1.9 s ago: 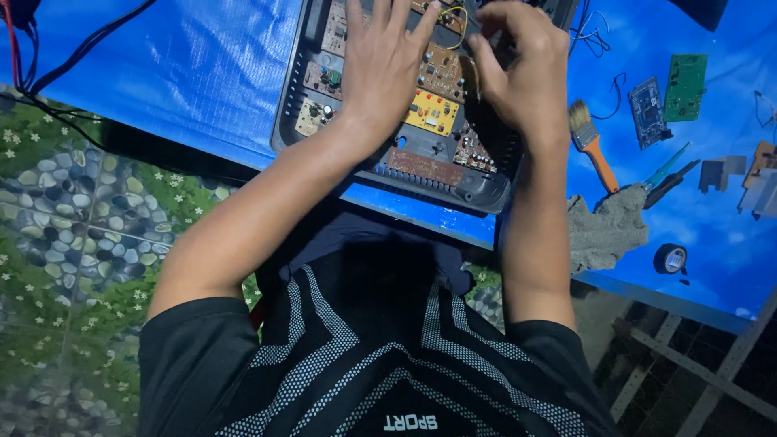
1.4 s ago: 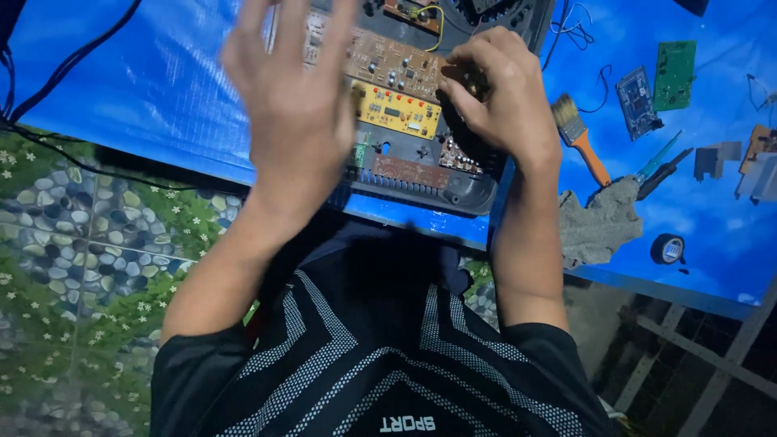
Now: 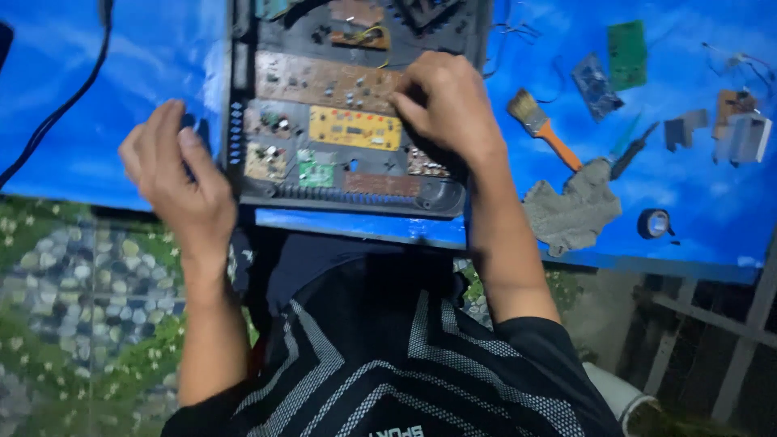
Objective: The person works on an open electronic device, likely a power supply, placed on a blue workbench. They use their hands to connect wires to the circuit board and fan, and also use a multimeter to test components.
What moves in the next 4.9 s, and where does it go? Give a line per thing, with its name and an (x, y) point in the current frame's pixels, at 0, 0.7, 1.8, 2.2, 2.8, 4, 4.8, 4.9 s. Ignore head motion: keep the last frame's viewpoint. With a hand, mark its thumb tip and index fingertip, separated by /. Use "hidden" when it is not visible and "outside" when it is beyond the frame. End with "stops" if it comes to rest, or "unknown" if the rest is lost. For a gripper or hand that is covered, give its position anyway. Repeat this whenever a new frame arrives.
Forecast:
short black wire: (501, 41) (501, 41) (498, 6) outside (430, 174) (567, 117) (457, 155) (447, 159)
left hand: (190, 132)/(183, 103) (196, 133)/(192, 105) (194, 141)/(187, 106) (209, 143)/(194, 104) (424, 185)/(416, 170) (311, 227)/(309, 249) (389, 202)/(385, 160) (391, 205)/(398, 193)
right hand: (400, 99)/(408, 92) (403, 95)/(408, 94) outside outside (444, 170)/(434, 171) (665, 141)/(667, 144) (532, 147)/(525, 146) (510, 146)/(504, 146)

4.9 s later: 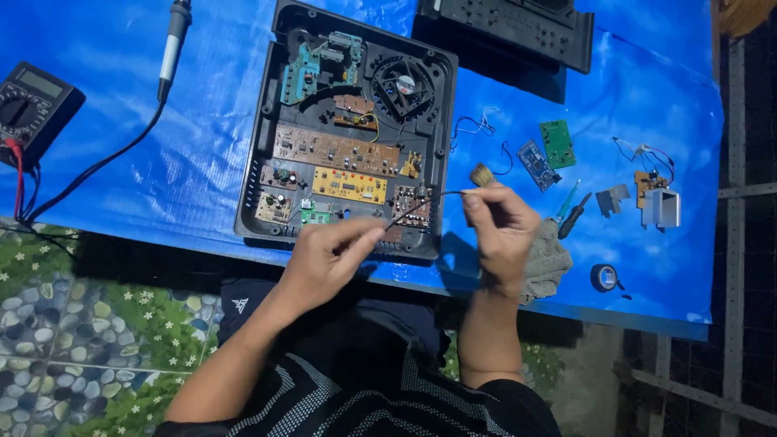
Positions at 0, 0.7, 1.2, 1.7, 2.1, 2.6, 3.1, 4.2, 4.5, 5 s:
short black wire: (421, 203) (336, 171) (366, 139) (390, 43) (383, 10) (381, 3) (389, 2) outside outside (374, 32)
left hand: (379, 236)/(384, 228) (361, 207)/(370, 203) (292, 124)/(311, 131) (355, 56)/(342, 41) (347, 13)/(338, 17) outside/(339, 8) outside/(346, 14) outside/(348, 9) (384, 8)/(378, 18) outside
right hand: (468, 196)/(463, 196) (372, 251)/(371, 241) (427, 140)/(422, 138) (435, 53)/(432, 42) (423, 43)/(420, 35) (418, 41)/(415, 31) (425, 37)/(423, 26) (420, 30)/(417, 17) (424, 18)/outside (382, 55)/(382, 37)

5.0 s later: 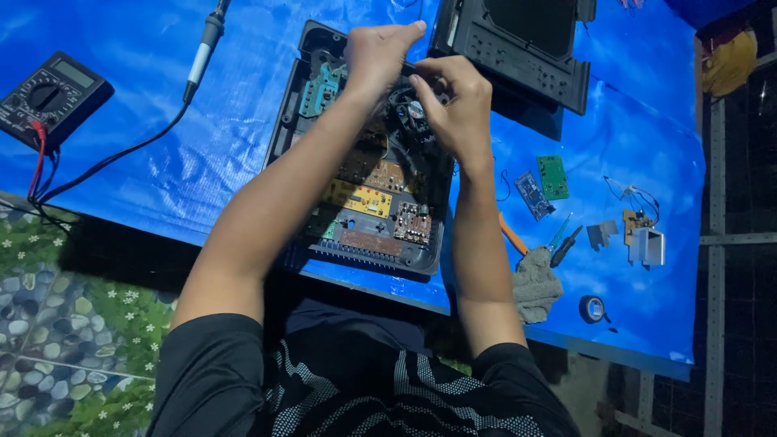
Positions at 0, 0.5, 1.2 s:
left hand: (418, 31)/(411, 39) (409, 35)/(417, 56) (402, 58)/(381, 55)
right hand: (416, 82)/(420, 67) (419, 80)/(417, 72) (439, 74)/(436, 66)

